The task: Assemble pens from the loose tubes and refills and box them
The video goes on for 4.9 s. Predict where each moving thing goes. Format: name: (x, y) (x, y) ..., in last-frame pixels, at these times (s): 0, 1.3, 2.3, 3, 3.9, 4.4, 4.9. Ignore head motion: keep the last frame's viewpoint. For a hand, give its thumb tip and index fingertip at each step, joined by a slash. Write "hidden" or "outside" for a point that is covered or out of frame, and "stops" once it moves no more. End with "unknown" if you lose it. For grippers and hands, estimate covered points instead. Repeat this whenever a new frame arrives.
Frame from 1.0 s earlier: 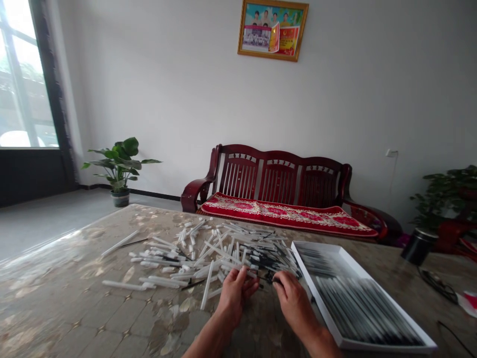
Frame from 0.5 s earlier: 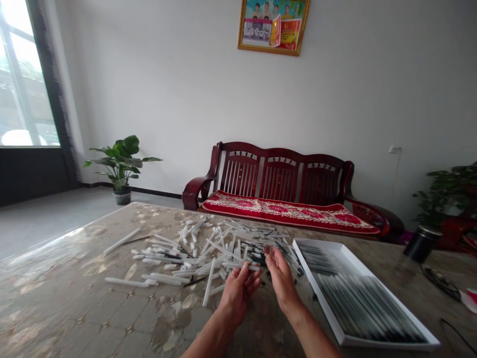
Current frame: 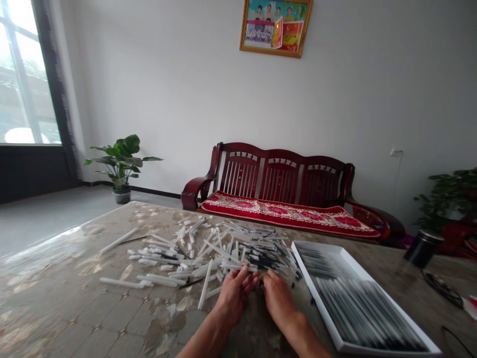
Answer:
left hand: (247, 267)/(245, 266) (250, 269)/(246, 268) (256, 271)/(250, 271) stops
right hand: (268, 284)/(259, 286) (263, 276)/(261, 271) (266, 279)/(263, 266) (267, 274)/(261, 276) (262, 275)/(261, 285) stops

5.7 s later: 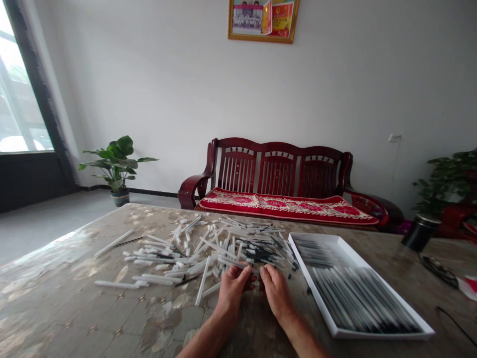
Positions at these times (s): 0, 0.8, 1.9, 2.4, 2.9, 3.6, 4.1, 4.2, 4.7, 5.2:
translucent white pen tube: (241, 266) (242, 267) (256, 259) (256, 262) (256, 262) (256, 262) (246, 264) stops
left hand: (253, 266)/(248, 268) (255, 269)/(250, 272) (220, 269)/(221, 272) (224, 275)/(230, 266) (230, 279)/(235, 271) (233, 274)/(235, 271) (219, 250)/(215, 250) (220, 252)/(216, 253) (225, 255)/(222, 255) (230, 252)/(223, 253)
right hand: (260, 267)/(262, 282) (260, 264)/(258, 281) (266, 267)/(265, 265) (265, 269)/(263, 267) (266, 267)/(264, 267) (265, 268)/(263, 267) (260, 271)/(258, 271) (260, 271)/(257, 271) (259, 273)/(256, 270) (257, 276)/(252, 277)

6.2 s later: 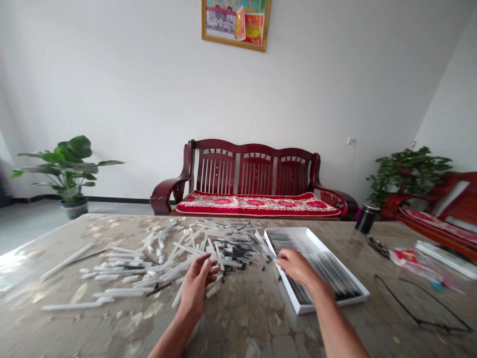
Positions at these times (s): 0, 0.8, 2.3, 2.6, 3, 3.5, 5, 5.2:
translucent white pen tube: hidden (154, 263) (217, 269) (220, 268) (213, 268) (204, 264) (201, 263) (207, 262)
left hand: (212, 259)/(209, 256) (160, 257)/(164, 254) (213, 261)/(211, 261) (217, 262)/(216, 265) (219, 265)/(214, 266) (205, 262)/(203, 264) (204, 261)/(201, 263) (214, 261)/(209, 262)
right hand: (276, 262)/(281, 269) (275, 275)/(272, 279) (236, 265)/(231, 273) (241, 259)/(233, 267) (243, 273)/(237, 273) (248, 268)/(242, 268) (243, 272)/(238, 275) (242, 275)/(236, 276)

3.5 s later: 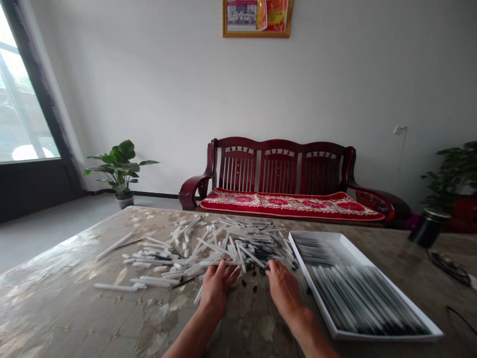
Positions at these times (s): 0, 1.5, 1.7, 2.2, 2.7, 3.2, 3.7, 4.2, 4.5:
translucent white pen tube: (226, 263) (223, 261) (228, 261) (241, 269) (233, 264) (236, 266) stops
small black pen tip: hidden hidden hidden hidden (255, 272) (265, 263) (264, 265) (261, 266) hidden
left hand: (226, 260)/(224, 262) (225, 259)/(222, 261) (235, 261)/(231, 261) (241, 268)/(240, 268) (234, 264)/(233, 263) (237, 266)/(235, 263) (238, 267)/(236, 264) (238, 267)/(235, 265) (244, 267)/(237, 267)
right hand: (271, 271)/(265, 271) (266, 277)/(260, 279) (265, 279)/(259, 279) (272, 263)/(262, 256) (259, 274)/(256, 275) (266, 263)/(264, 262) (264, 266)/(261, 265) (261, 268)/(259, 267) (263, 265)/(261, 278)

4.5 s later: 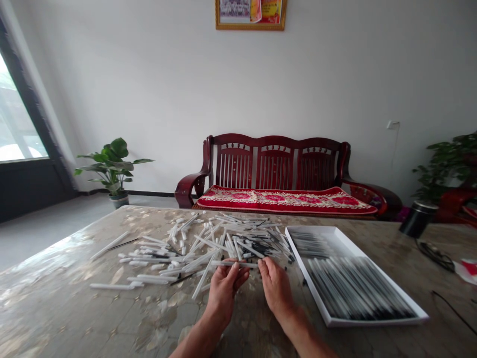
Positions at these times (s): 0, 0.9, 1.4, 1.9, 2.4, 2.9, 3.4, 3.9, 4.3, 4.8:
translucent white pen tube: (236, 264) (237, 263) (243, 266) (297, 254) (331, 280) hidden hidden hidden hidden hidden
translucent white pen tube: hidden hidden hidden hidden hidden (253, 250) (238, 261) (227, 260) (223, 258) (209, 258)
left hand: (241, 262)/(235, 263) (241, 261)/(235, 262) (244, 265)/(240, 264) (249, 268)/(244, 267) (244, 264)/(244, 268) (244, 266)/(244, 272) (238, 257)/(237, 258) (232, 256)/(229, 258) (229, 256)/(228, 257) (215, 256)/(216, 255)
right hand: (260, 260)/(258, 272) (258, 260)/(256, 278) (255, 274)/(252, 282) (311, 265)/(311, 272) (335, 282)/(335, 289) (258, 251)/(260, 243) (256, 264)/(252, 261) (270, 261)/(270, 260) (273, 258)/(272, 258) (269, 260)/(265, 262)

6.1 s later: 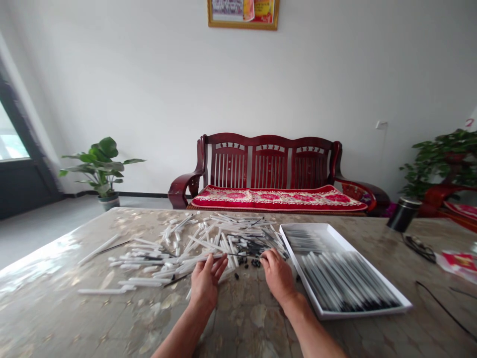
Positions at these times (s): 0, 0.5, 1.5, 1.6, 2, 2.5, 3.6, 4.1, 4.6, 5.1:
translucent white pen tube: (206, 258) (204, 259) (222, 260) (219, 258) (219, 259) (224, 261) (224, 261) (227, 263) (227, 263) (231, 264)
small black pen tip: hidden hidden hidden hidden (240, 268) (249, 259) (247, 262) hidden hidden hidden
left hand: (213, 255)/(212, 257) (212, 254)/(211, 258) (232, 256)/(230, 261) (226, 256)/(224, 259) (224, 257)/(224, 258) (231, 259)/(230, 259) (237, 261)/(232, 262) (239, 264)/(235, 266) (238, 262)/(233, 265) (241, 266)/(237, 267)
right hand: (264, 259)/(261, 261) (263, 258)/(260, 262) (244, 262)/(244, 270) (243, 267)/(241, 269) (244, 271)/(238, 272) (246, 263)/(246, 261) (245, 262)/(245, 266) (245, 260)/(247, 277) (246, 262)/(247, 273) (248, 259)/(251, 278)

